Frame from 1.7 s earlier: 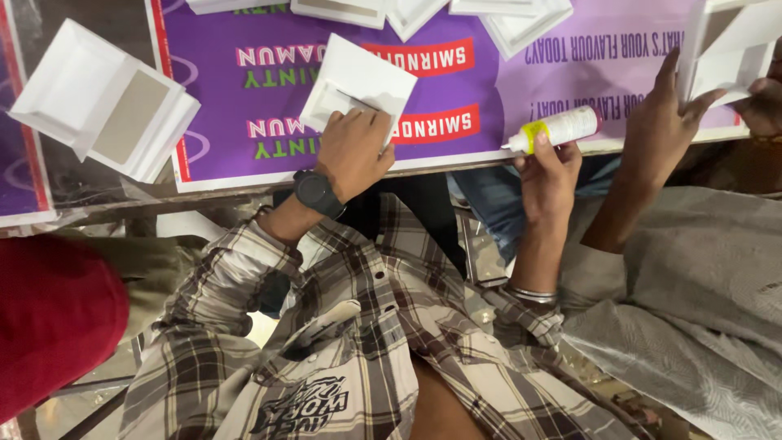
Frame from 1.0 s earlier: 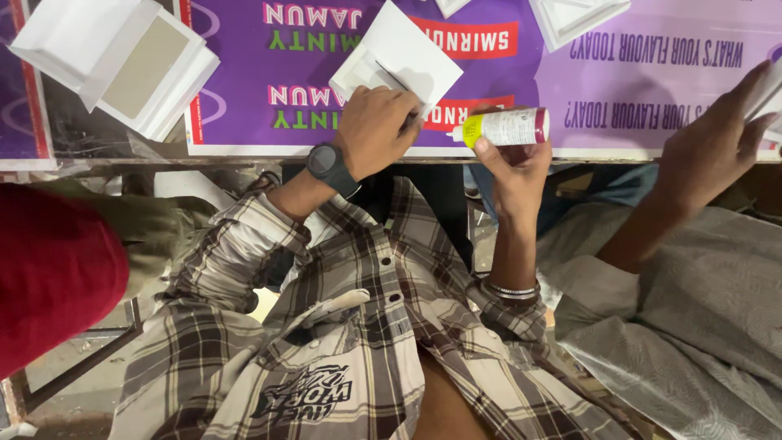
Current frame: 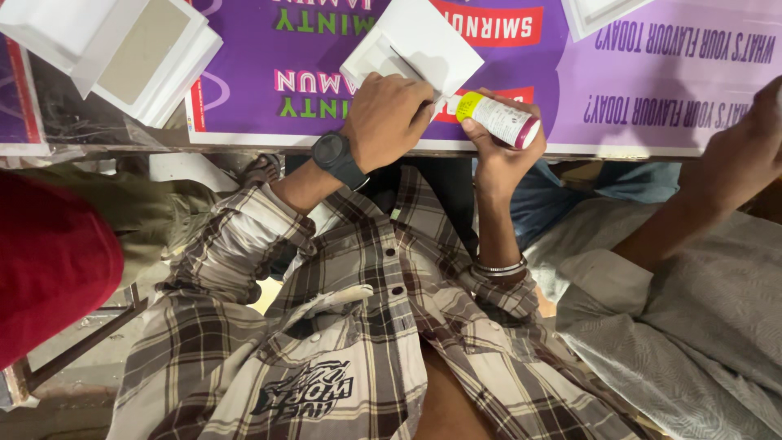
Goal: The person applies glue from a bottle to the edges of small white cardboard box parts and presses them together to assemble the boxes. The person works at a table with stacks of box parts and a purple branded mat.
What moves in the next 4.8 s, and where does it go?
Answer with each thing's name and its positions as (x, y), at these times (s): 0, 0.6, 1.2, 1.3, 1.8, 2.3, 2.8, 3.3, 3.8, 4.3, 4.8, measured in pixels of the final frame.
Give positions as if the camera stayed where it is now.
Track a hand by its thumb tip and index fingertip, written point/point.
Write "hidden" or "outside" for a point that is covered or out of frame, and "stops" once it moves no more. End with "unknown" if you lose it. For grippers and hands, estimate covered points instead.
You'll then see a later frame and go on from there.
glue bottle with yellow cap: (499, 120) (473, 151) (532, 146) (526, 140) (508, 140) (464, 171) (519, 161) (508, 153) (507, 165) (521, 150) (510, 151)
white cardboard box with flap: (411, 57) (410, 58) (401, 66) (408, 65) (410, 71) (411, 74) (410, 69) (415, 73) (416, 76) (430, 89) (433, 88)
left hand: (431, 106)/(425, 108) (428, 105)/(425, 107) (439, 111)/(437, 109) (449, 107)/(448, 106) (452, 102)/(447, 105) (453, 104)/(446, 103) (445, 119)/(439, 119) (454, 107)/(446, 115) (432, 111)/(428, 104) (442, 90)/(432, 86) (445, 83)/(436, 79)
right hand: (461, 119)/(496, 101) (441, 148)/(474, 130) (500, 146)/(540, 126) (492, 137)/(525, 121) (474, 132)/(506, 124) (430, 174)/(466, 155) (486, 153)/(524, 144) (479, 142)/(510, 142) (476, 159)/(513, 154) (487, 143)/(525, 135) (477, 144)/(509, 138)

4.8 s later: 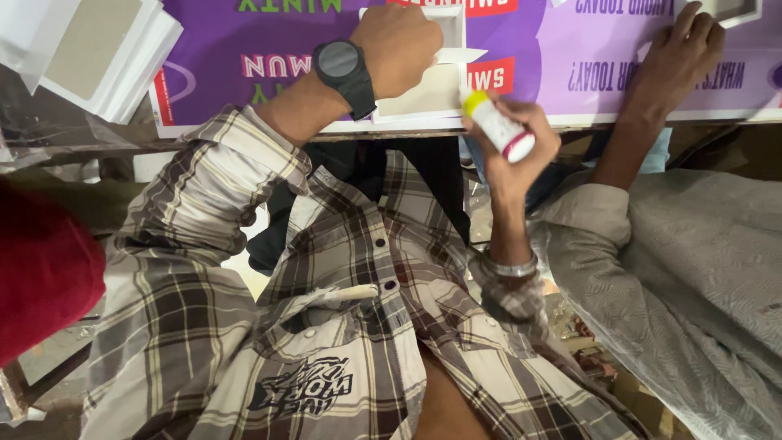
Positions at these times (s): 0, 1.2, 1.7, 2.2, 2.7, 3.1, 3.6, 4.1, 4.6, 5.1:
glue bottle with yellow cap: (499, 126) (447, 151) (463, 110) (528, 171) (533, 161) (536, 162) (527, 161) (515, 185) (536, 186) (526, 180)
white cardboard box with flap: (414, 64) (418, 61) (418, 60) (406, 64) (46, 20) (32, 3) outside (39, 26) stops
white cardboard box with flap: hidden hidden hidden hidden outside outside outside outside (336, 38) (376, 8)
left hand: (427, 57)/(417, 54) (465, 47)/(412, 55) (459, 54)/(408, 63) (437, 116)/(428, 47) (109, 3)/outside (152, 23)/outside (179, 36)/outside unknown
right hand: (465, 120)/(497, 112) (421, 146)/(447, 137) (433, 108)/(461, 98) (495, 162)/(541, 160) (493, 150)/(550, 149) (495, 153)/(547, 146) (489, 159)/(534, 142) (478, 182)/(524, 171) (497, 180)/(544, 172) (487, 173)/(533, 162)

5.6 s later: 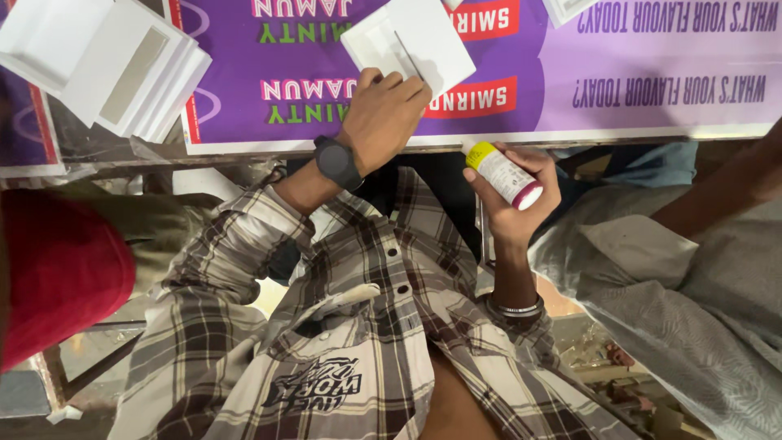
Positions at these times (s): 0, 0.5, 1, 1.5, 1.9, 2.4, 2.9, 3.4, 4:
glue bottle with yellow cap: (503, 175) (479, 140) (465, 137) (503, 154) (498, 150) (478, 153) (465, 168) (496, 172) (518, 169)
white cardboard box with flap: (407, 51) (412, 50) (417, 54) (419, 55) (418, 65) (418, 71) (420, 68) (417, 71) (441, 78)
left hand: (419, 110)/(425, 96) (421, 98)/(424, 97) (424, 92)/(420, 95) (399, 101)/(404, 88) (443, 99)/(433, 106) (449, 99)/(441, 102) (431, 111)/(429, 96) (449, 121)/(439, 112) (475, 114)/(467, 119)
right hand: (469, 172)/(509, 160) (448, 139)/(485, 125) (435, 136)/(467, 130) (467, 148)/(508, 142) (469, 141)/(505, 142) (445, 148)/(479, 149) (433, 164)/(470, 154) (467, 167)/(506, 162) (488, 161)/(526, 165)

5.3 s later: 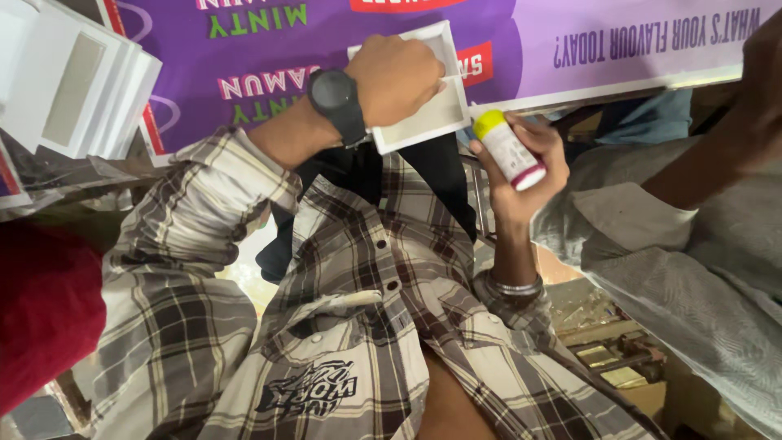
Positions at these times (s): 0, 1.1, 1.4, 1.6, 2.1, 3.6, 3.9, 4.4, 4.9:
glue bottle with yellow cap: (508, 149) (414, 128) (415, 138) (423, 167) (480, 144) (485, 170) (477, 165) (480, 165) (491, 165)
white cardboard box with flap: (409, 88) (421, 67) (419, 64) (418, 65) (417, 70) (165, 3) outside (16, 43) (22, 44)
left hand: (436, 87)/(424, 81) (453, 49)/(424, 57) (456, 47)/(421, 61) (455, 49)/(418, 64) (454, 50)/(415, 64) (250, 77)/(177, 6) (72, 33)/outside (139, 76)/outside (131, 73)/(4, 6)
right hand: (475, 143)/(517, 138) (385, 130)/(416, 111) (390, 137)/(416, 123) (400, 162)/(423, 151) (450, 130)/(478, 133) (443, 163)/(494, 160) (436, 159)/(484, 153) (441, 160)/(485, 150) (453, 162)/(497, 150)

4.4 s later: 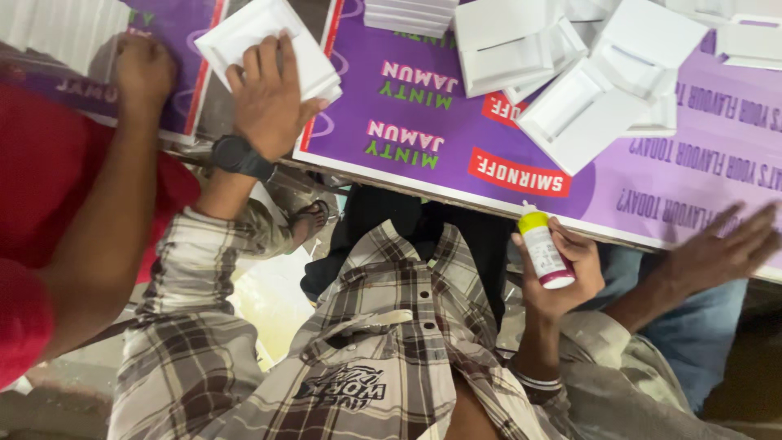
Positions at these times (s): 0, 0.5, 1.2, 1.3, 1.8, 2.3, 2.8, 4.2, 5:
glue bottle with yellow cap: (545, 248) (551, 253) (547, 241) (549, 245) (546, 279) (550, 289) (556, 272) (567, 262) (583, 273)
left hand: (326, 103)/(283, 37) (324, 99)/(288, 38) (327, 91)/(288, 31) (327, 93)/(290, 32) (328, 92)/(292, 32) (335, 98)/(292, 33) (333, 85)/(291, 22) (329, 65)/outside (495, 103)/(505, 95)
right hand: (515, 235)/(553, 239) (522, 241)/(560, 243) (515, 230)/(554, 229) (518, 233)/(557, 231) (514, 262)/(556, 272) (519, 269)/(560, 284) (524, 254)/(565, 262) (539, 248)/(577, 253) (555, 253)/(595, 269)

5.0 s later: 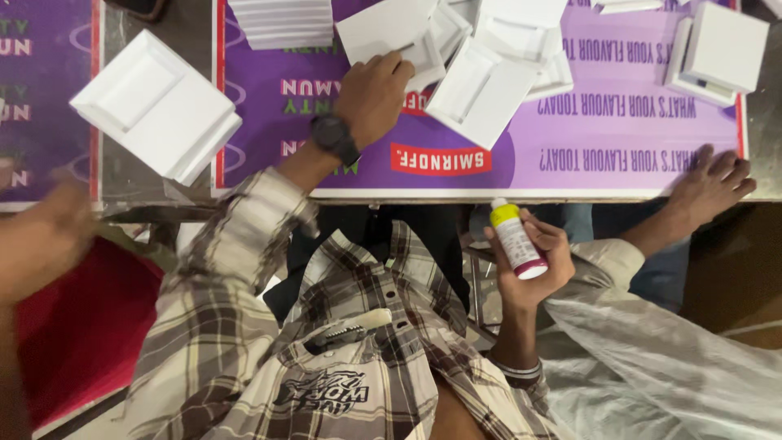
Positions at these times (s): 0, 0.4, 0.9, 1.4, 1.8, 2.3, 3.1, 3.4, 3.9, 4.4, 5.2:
glue bottle with yellow cap: (517, 240) (516, 246) (500, 238) (457, 196) (446, 197) (484, 215) (468, 194) (462, 194) (427, 220) (471, 218) (432, 211)
white cardboard box with flap: (391, 44) (360, 128) (376, 130) (397, 135) (398, 136) (393, 136) (395, 141) (395, 140) (396, 139) (368, 148) (374, 150)
left hand: (399, 93)/(405, 83) (333, 162)/(349, 153) (400, 175)/(390, 160) (411, 171)/(413, 168) (411, 168)/(414, 167) (383, 187)/(382, 172) (425, 163)/(426, 162) (426, 163)/(426, 162) (425, 164)/(424, 161) (401, 179)/(397, 177) (410, 173)/(413, 170)
right hand: (487, 227)/(526, 234) (487, 236)/(524, 237) (469, 230)/(504, 226) (432, 197)/(460, 188) (423, 200)/(449, 194) (457, 214)/(487, 204) (445, 192)/(472, 188) (437, 191)/(462, 188) (405, 220)/(431, 209) (446, 218)/(477, 207) (409, 210)/(437, 203)

